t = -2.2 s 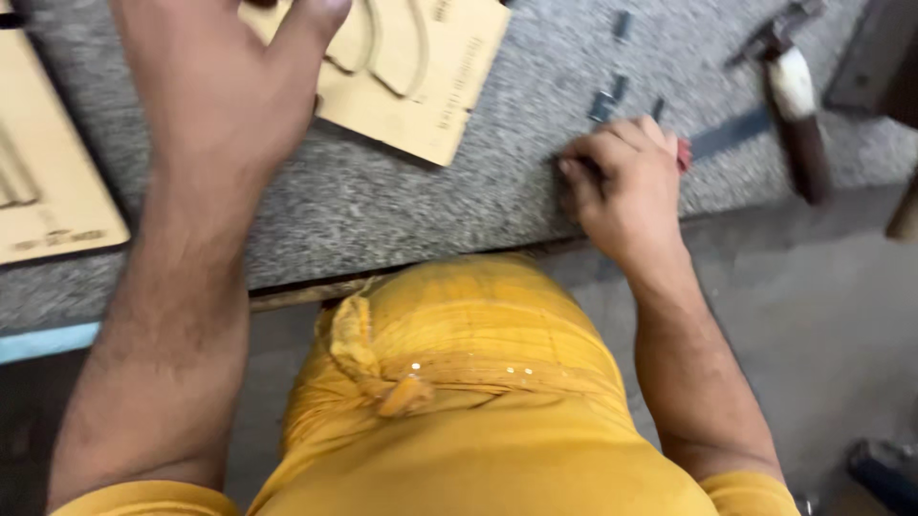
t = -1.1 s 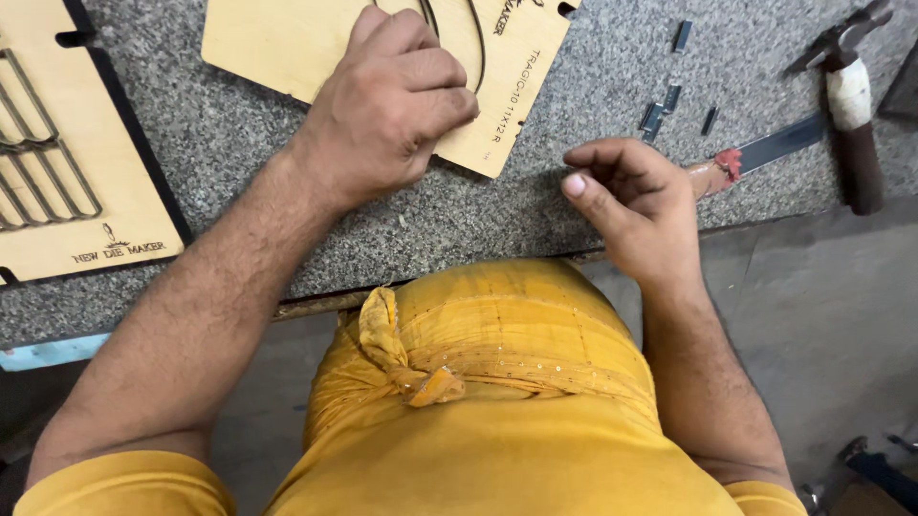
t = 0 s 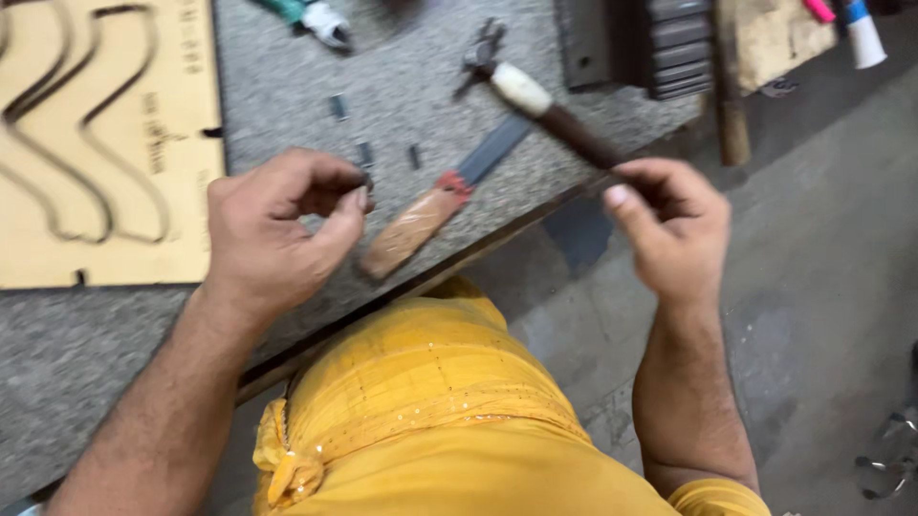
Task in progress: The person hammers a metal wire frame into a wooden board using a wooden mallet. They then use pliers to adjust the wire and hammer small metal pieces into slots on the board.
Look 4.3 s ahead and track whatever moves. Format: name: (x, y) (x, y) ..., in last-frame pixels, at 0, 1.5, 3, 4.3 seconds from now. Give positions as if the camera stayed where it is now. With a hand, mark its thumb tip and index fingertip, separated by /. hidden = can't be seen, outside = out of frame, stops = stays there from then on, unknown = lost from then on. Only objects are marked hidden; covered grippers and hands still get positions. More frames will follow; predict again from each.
small metal blade piece: (366, 192) (593, 127) (602, 108) (569, 121)
large cross-peen hammer with wooden handle: (730, 86) (744, 154) (718, 216) (651, 201)
left hand: (354, 191)/(355, 177) (592, 139)/(590, 114) (601, 117)/(602, 94) (567, 131)/(560, 117)
right hand: (614, 194)/(621, 175) (705, 241)/(707, 212) (669, 334)/(728, 274) (637, 320)/(685, 265)

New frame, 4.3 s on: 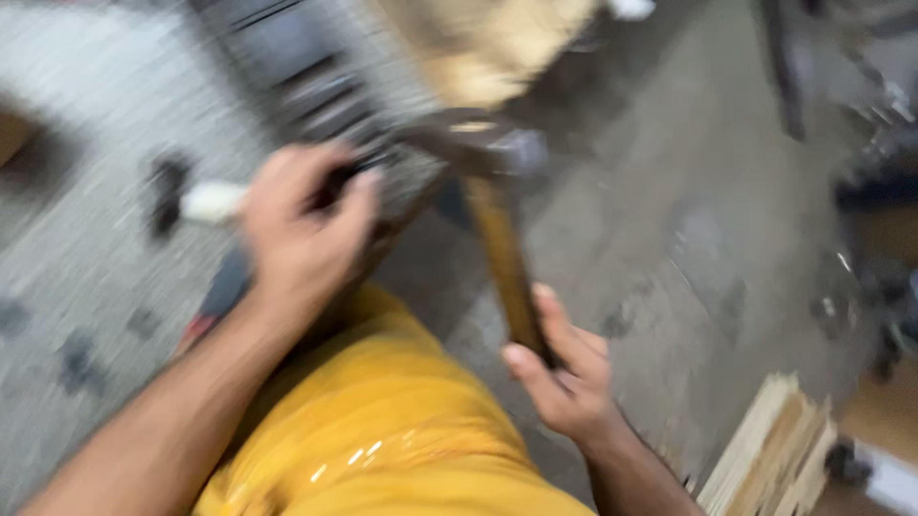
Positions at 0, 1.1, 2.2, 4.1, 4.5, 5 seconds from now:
small metal blade piece: (367, 159) hidden (95, 340) (52, 345) (52, 341) (52, 336)
large cross-peen hammer with wooden handle: (493, 215) (127, 413) stops
dark wooden block mallet: (11, 136) hidden hidden outside (272, 211) (141, 246)
left hand: (371, 170)/(354, 159) (160, 312)/(156, 304) (73, 343)/(77, 350) (21, 344)/(47, 348) (22, 336)/(48, 340) (4, 348)/(36, 347)
right hand: (513, 341)/(543, 278) (412, 243)/(416, 213) (306, 254)/(295, 250) outside (224, 330)/(137, 320) (88, 410)/outside

